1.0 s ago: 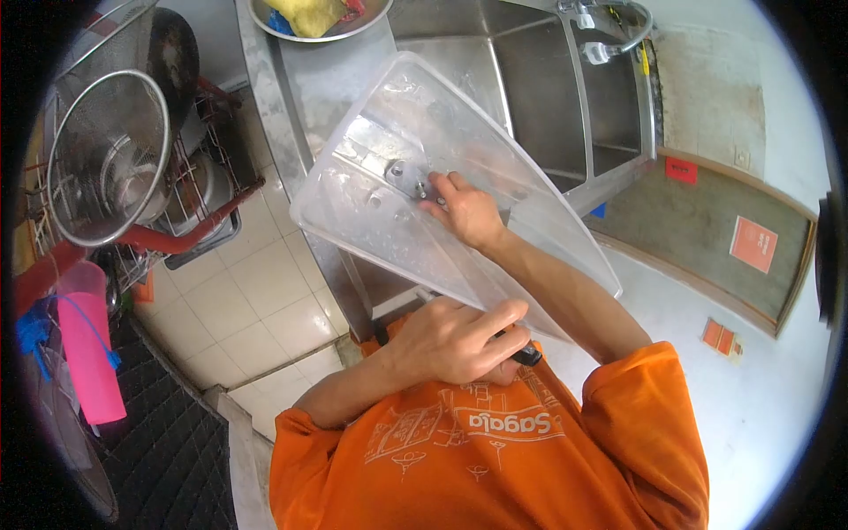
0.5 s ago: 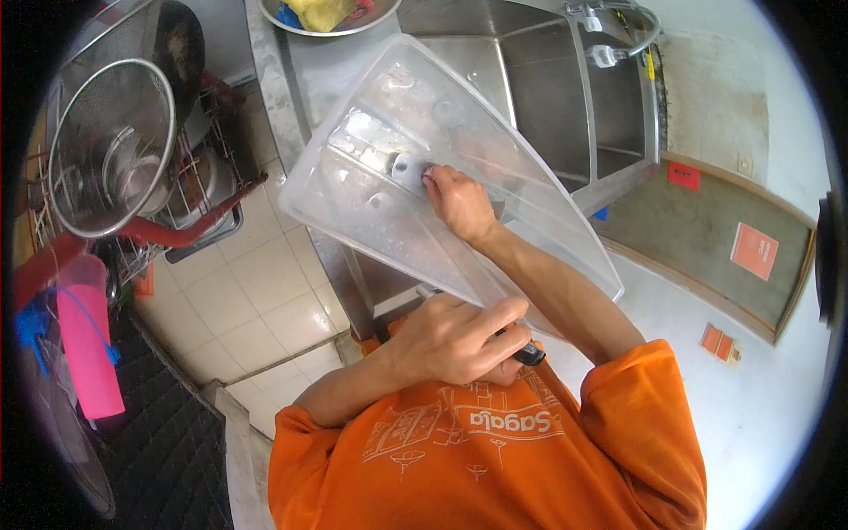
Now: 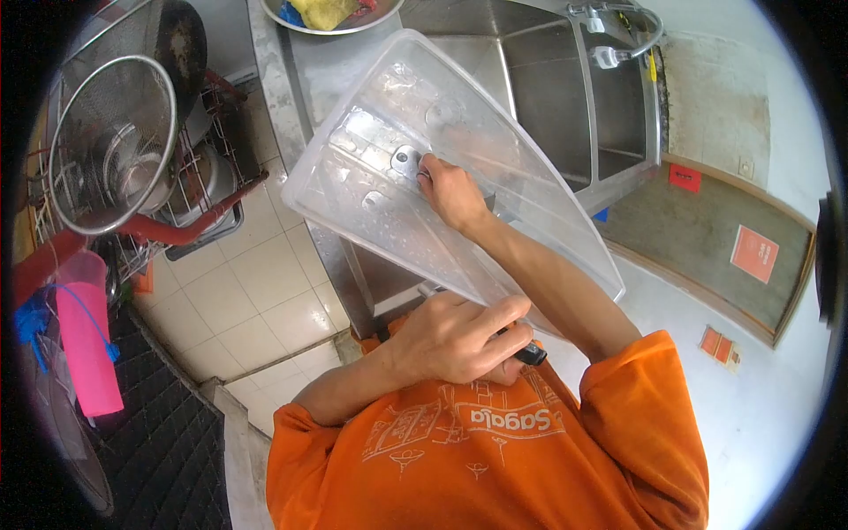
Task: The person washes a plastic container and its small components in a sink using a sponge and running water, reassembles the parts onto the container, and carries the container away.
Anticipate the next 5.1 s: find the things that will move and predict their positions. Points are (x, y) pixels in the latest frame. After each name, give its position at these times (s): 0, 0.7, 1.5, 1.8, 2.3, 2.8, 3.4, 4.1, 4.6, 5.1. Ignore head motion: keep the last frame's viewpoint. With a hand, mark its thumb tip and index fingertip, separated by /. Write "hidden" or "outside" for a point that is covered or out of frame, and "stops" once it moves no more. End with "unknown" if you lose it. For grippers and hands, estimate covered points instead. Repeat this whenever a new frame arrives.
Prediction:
clear plastic container: (431, 185) (465, 194) (498, 221) (456, 254) (452, 242) (468, 228) (473, 223) (518, 220) (551, 260) (634, 253)
black plastic star-shaped knob: (527, 354) (549, 343) (511, 252) (434, 200) (441, 183) (439, 187) (442, 189) (451, 192) (554, 256) (671, 183)
oval metal plate with holes: (413, 164) (447, 197) (495, 204) (461, 195) (438, 193) (454, 193) (458, 192) (507, 216) (554, 256) hidden
metal cylindrical shaft: hidden hidden hidden hidden hidden hidden hidden hidden (510, 341) (633, 354)
left hand: (517, 352)/(507, 332) (564, 363)/(536, 316) (504, 288)/(475, 290) (493, 326)/(478, 329) (496, 322)/(477, 330) (509, 310)/(489, 316) (516, 306)/(500, 315) (526, 284)/(511, 303) (540, 293)/(515, 300) (622, 310)/(658, 386)
right hand: (423, 179)/(428, 170) (435, 209)/(442, 199) (526, 261)/(525, 251) (442, 206)/(450, 194) (456, 191)/(458, 194) (454, 187)/(459, 195) (445, 211)/(462, 176) (466, 222)/(475, 207) (599, 282)/(601, 278) (610, 243)/(612, 231)

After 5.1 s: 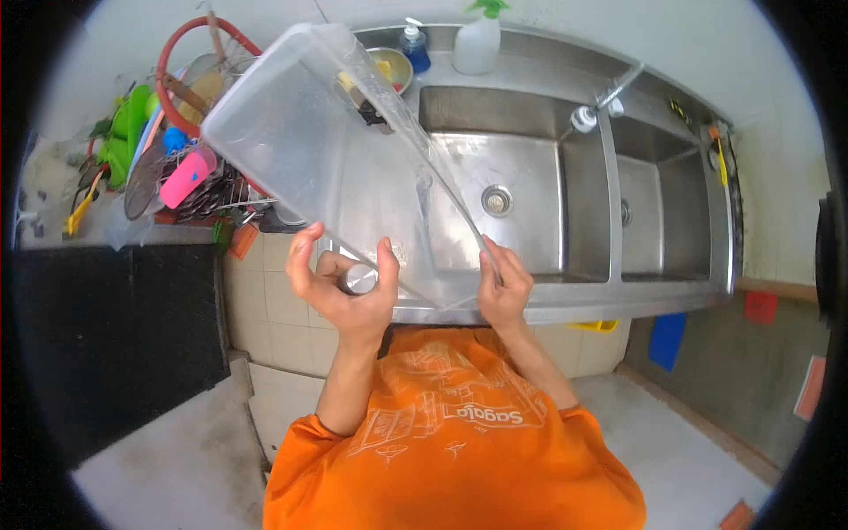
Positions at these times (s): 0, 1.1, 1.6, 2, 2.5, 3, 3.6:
clear plastic container: (347, 162) (486, 217) (524, 156) (719, 82) (759, 46) (295, 226) (163, 427)
black plastic star-shaped knob: (372, 113) (554, 246) (602, 210) (795, 110) hidden (191, 439) (171, 427)
metal cylindrical shaft: (359, 278) hidden hidden hidden hidden hidden (164, 465)
left hand: (383, 248)/(292, 234) (418, 236)/(401, 208) (573, 249)/(581, 213) (755, 143)/(766, 110) unknown
right hand: (486, 256)/(486, 240) (550, 274)/(519, 222) (592, 244)/(583, 179) unknown

